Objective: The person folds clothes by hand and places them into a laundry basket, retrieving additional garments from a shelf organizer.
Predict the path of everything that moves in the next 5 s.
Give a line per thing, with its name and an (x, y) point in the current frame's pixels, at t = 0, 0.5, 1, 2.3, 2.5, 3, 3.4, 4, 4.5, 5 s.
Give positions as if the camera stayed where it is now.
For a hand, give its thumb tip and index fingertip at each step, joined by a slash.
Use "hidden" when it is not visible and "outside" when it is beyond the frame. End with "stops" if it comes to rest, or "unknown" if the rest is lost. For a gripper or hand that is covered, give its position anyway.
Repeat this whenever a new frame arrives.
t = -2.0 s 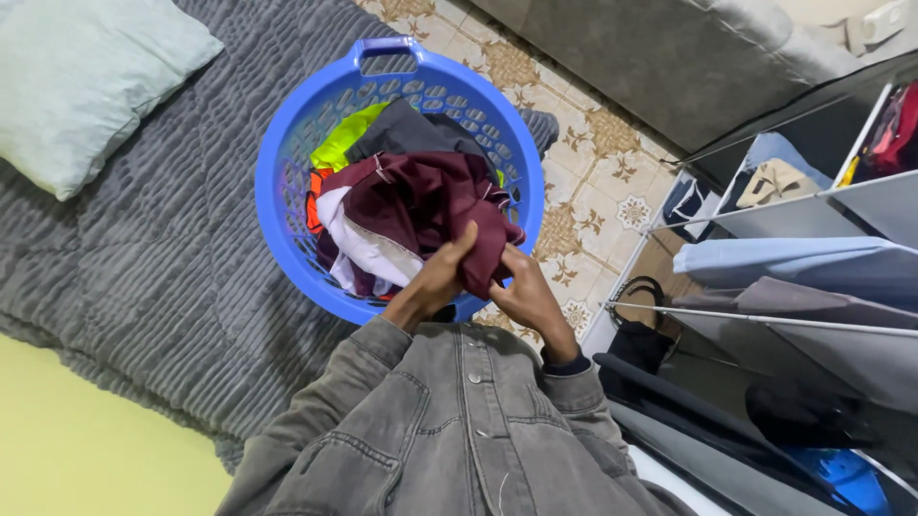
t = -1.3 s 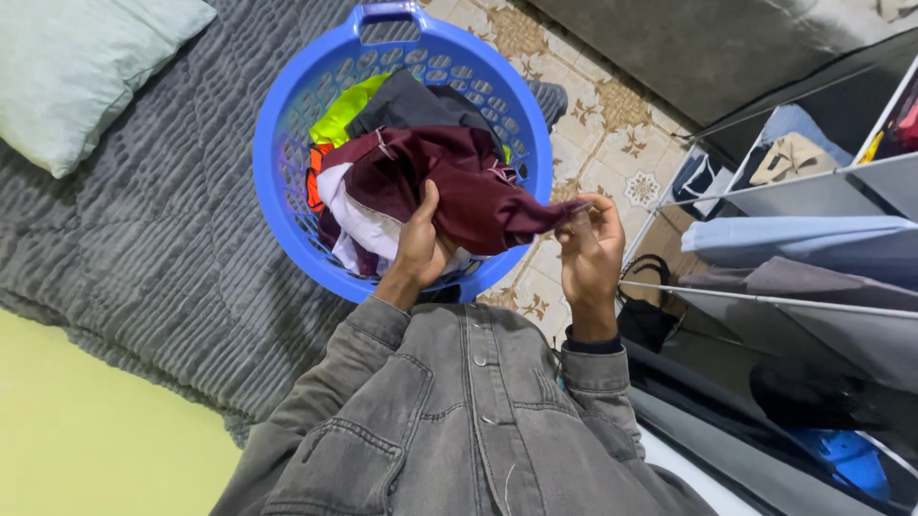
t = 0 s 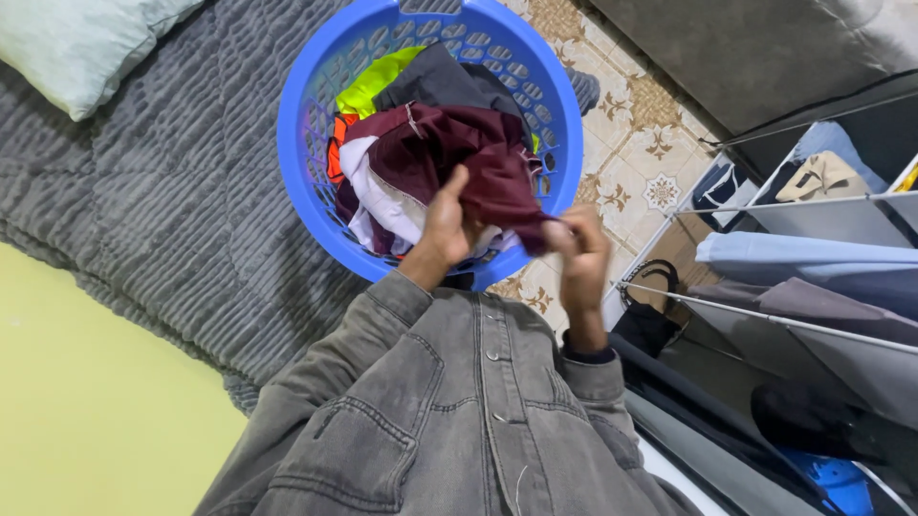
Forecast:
maroon and white garment: (438, 169) (436, 169) (360, 176) (394, 147) (401, 153) stops
left hand: (459, 165)/(482, 173) (441, 195)/(441, 214) (368, 232)/(339, 160) (374, 189)/(355, 129) (357, 189)/(350, 152) (509, 273)/(519, 248) (681, 312)/(682, 284) (856, 304)/(848, 289) outside outside
right hand: (552, 228)/(554, 232) (591, 205)/(594, 214) (402, 231)/(421, 187) (420, 212)/(438, 191) (449, 224)/(451, 215) (559, 295)/(553, 287) (733, 343)/(720, 332) (828, 320)/(810, 307) outside outside

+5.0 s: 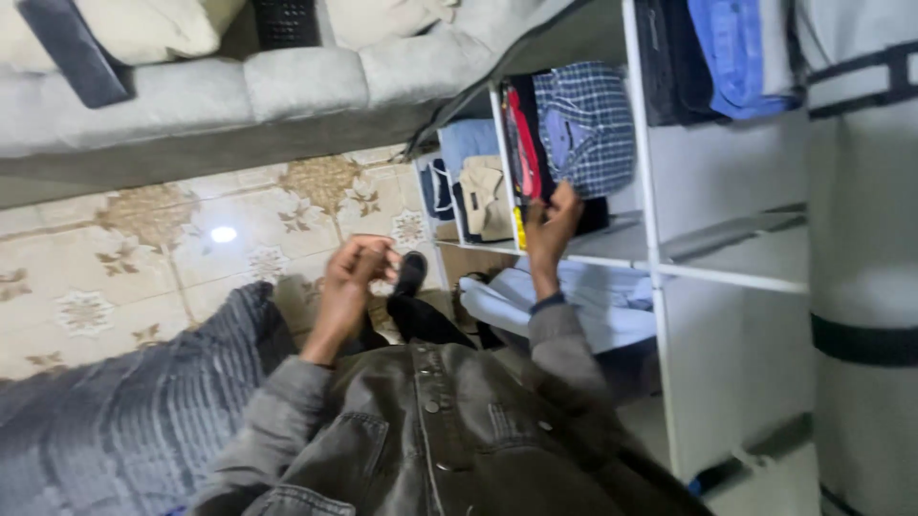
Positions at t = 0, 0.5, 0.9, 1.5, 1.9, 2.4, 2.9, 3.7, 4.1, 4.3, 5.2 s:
blue plaid shirt: (585, 129) (585, 129) (581, 140) (554, 175) (374, 291) outside outside outside outside outside outside
left hand: (376, 246)/(390, 246) (393, 216)/(406, 219) (398, 210)/(410, 212) (441, 232)/(436, 193) (403, 297)/(405, 255) (165, 488)/(212, 431) outside outside outside outside outside
right hand: (538, 202)/(562, 183) (549, 189)/(576, 158) (562, 170)/(577, 175) (573, 180)/(563, 186) (415, 274)/(403, 269) (214, 460)/(193, 434) outside outside outside outside outside

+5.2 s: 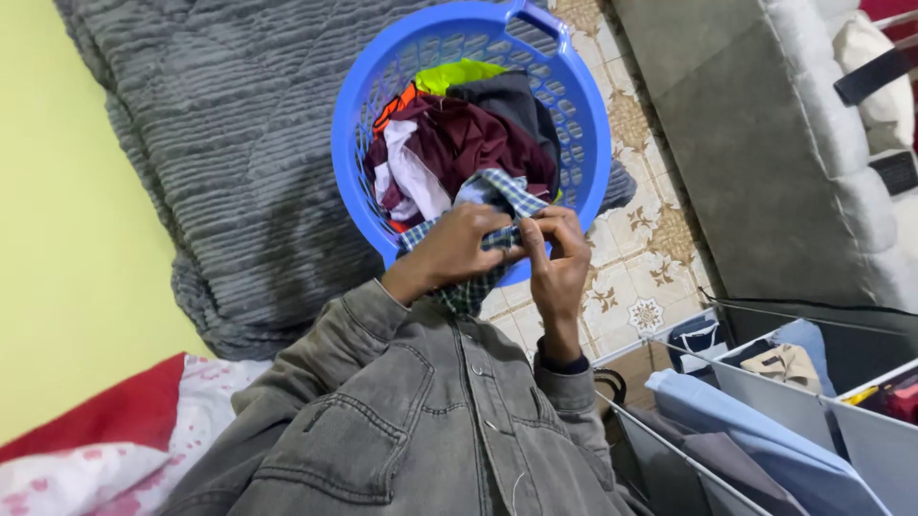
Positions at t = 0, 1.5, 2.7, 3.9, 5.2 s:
blue plaid shirt: (480, 229) (507, 201) (475, 176) (477, 186) (514, 190)
left hand: (520, 255)/(513, 230) (449, 189)/(491, 191) (511, 216)/(506, 203) (497, 229)/(502, 218) (485, 243)/(494, 219)
right hand: (525, 223)/(525, 230) (605, 229)/(590, 229) (522, 206)/(520, 213) (510, 217)/(508, 227) (585, 219)/(568, 220)

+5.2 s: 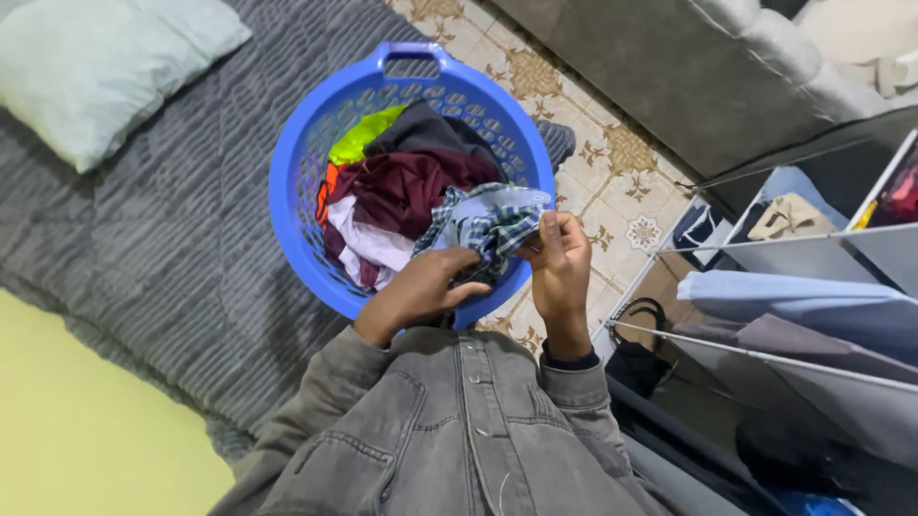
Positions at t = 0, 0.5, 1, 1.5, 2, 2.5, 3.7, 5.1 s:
blue plaid shirt: (478, 232) (474, 227) (468, 229) (466, 228) (465, 228) (469, 230) (497, 213) (468, 243)
left hand: (485, 292)/(478, 264) (483, 260)/(481, 253) (481, 260)/(486, 251) (488, 266)/(483, 260) (487, 262)/(485, 256) (482, 259)/(482, 256) (478, 275)/(477, 258) (490, 274)/(489, 267)
right hand: (553, 217)/(540, 225) (533, 239)/(515, 245) (501, 255)/(499, 257) (502, 256)/(504, 263) (504, 253)/(505, 256) (499, 250)/(502, 255) (580, 228)/(563, 231) (498, 262)/(500, 263)

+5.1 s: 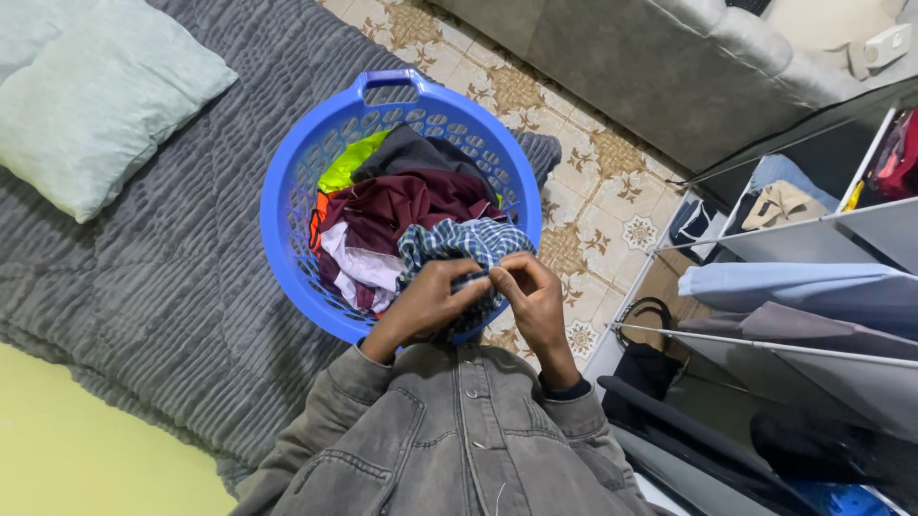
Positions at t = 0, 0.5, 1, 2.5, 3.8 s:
blue plaid shirt: (462, 255) (462, 252) (467, 248) (481, 242) (483, 273)
left hand: (485, 285)/(484, 278) (479, 277)/(477, 269) (490, 287)/(494, 277) (485, 283)/(481, 278) (453, 269)/(459, 270)
right hand: (492, 272)/(495, 273) (495, 273)/(497, 275) (506, 261)/(505, 266) (498, 275)/(502, 280) (562, 237)/(536, 215)

